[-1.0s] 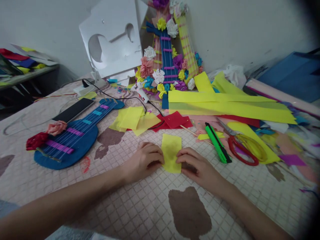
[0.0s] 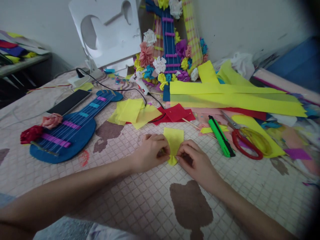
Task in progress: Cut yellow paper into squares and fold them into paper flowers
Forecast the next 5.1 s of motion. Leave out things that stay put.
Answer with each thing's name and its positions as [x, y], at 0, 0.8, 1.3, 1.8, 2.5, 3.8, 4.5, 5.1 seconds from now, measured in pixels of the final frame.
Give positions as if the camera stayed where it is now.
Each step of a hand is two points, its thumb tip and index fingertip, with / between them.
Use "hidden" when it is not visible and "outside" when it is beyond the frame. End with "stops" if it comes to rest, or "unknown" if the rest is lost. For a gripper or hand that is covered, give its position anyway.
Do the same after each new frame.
left hand: [167, 156]/[167, 156] [167, 154]/[167, 155] [166, 154]/[167, 154] [167, 154]/[168, 154] [173, 171]/[169, 155] [169, 160]/[170, 156] stops
right hand: [180, 157]/[179, 159] [180, 156]/[178, 159] [179, 156]/[178, 158] [179, 156]/[175, 158] [176, 164]/[175, 157] [180, 157]/[178, 156] stops

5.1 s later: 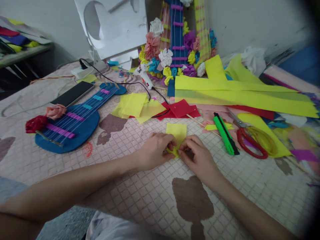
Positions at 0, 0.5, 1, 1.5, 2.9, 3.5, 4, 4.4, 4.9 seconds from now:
folded yellow crepe paper square: [178, 139] [178, 139] [178, 138] [178, 140] [178, 143] stops
left hand: [171, 155]/[174, 148] [174, 154]/[175, 149] [173, 156]/[175, 150] [174, 160]/[176, 150] [171, 160]/[173, 156] [170, 159]/[170, 159] [170, 163]/[172, 162] [167, 160]/[170, 160] [171, 154]/[170, 155]
right hand: [183, 151]/[182, 153] [183, 151]/[181, 152] [183, 151]/[182, 151] [184, 151]/[183, 148] [188, 159]/[186, 160] [188, 161]/[186, 163] [186, 162]/[183, 164] [187, 161]/[185, 163] [182, 156]/[184, 158]

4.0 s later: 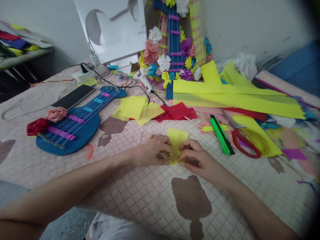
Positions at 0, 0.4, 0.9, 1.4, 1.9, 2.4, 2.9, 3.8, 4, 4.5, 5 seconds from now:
left hand: [169, 163]/[171, 162] [167, 160]/[169, 160] [170, 155]/[169, 156] [169, 155]/[169, 155] [170, 155]/[170, 153] [170, 155]/[171, 156] [172, 163]/[171, 156] [170, 160]/[171, 155] [173, 162]/[172, 154] [172, 163]/[172, 154] [174, 160]/[174, 158]
right hand: [185, 162]/[181, 164] [186, 161]/[184, 163] [181, 157]/[182, 158] [181, 156]/[182, 158] [182, 159]/[182, 160] [181, 157]/[182, 158] [183, 161]/[183, 162] [181, 156]/[182, 157] stops

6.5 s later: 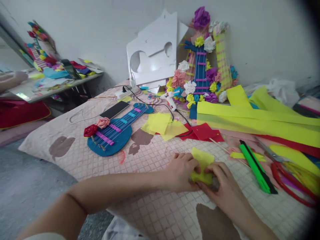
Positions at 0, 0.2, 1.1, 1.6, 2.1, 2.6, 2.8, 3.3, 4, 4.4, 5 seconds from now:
left hand: [202, 189]/[199, 173] [200, 190]/[198, 174] [190, 172]/[191, 166] [196, 170]/[191, 163] [194, 177]/[192, 163] [192, 172]/[192, 163] [190, 164]/[191, 145] [189, 163]/[192, 148] [188, 164]/[193, 151] [186, 161]/[189, 162] [185, 162]/[189, 163]
right hand: [202, 180]/[206, 174] [203, 179]/[207, 174] [202, 180]/[207, 173] [207, 177]/[209, 170] [207, 177]/[208, 171] [208, 177]/[208, 171] [208, 176]/[208, 171] [208, 177]/[208, 171] [209, 176]/[208, 171] [210, 176]/[210, 171] [212, 174]/[211, 171]

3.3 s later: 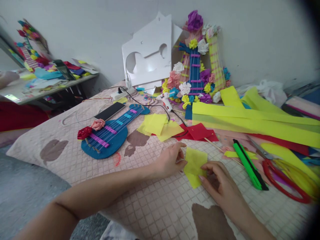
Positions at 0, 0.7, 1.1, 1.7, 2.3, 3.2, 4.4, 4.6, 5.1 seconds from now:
left hand: [185, 163]/[187, 149] [184, 164]/[188, 151] [181, 161]/[185, 163] [181, 162]/[185, 163] [181, 162]/[185, 163] [189, 149]/[186, 155] [185, 160]/[183, 151] [182, 153]/[181, 148] [186, 155]/[186, 145]
right hand: [203, 176]/[203, 171] [204, 176]/[203, 171] [205, 175]/[205, 170] [207, 174]/[206, 170] [206, 160]/[205, 156] [207, 159]/[212, 161] [210, 173]/[206, 171] [214, 178]/[204, 173] [208, 179]/[206, 180]

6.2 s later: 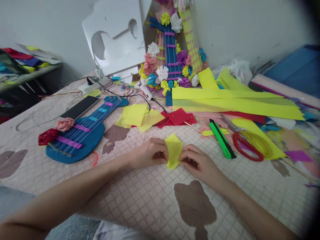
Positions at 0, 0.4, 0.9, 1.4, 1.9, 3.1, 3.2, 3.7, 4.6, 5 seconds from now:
left hand: [167, 161]/[167, 162] [167, 161]/[169, 160] [168, 161]/[166, 161] [167, 159]/[166, 160] [170, 158]/[166, 159] [168, 158]/[167, 157] [168, 158]/[167, 157] [169, 158]/[169, 158] [174, 178]/[169, 157] [165, 155]/[166, 155]
right hand: [183, 163]/[180, 164] [183, 163]/[181, 165] [189, 166]/[181, 165] [184, 164]/[181, 166] [181, 161]/[181, 163] [180, 160]/[180, 162] [180, 160]/[180, 162] [180, 160]/[177, 162] [179, 161]/[177, 161] [175, 163]/[177, 161]

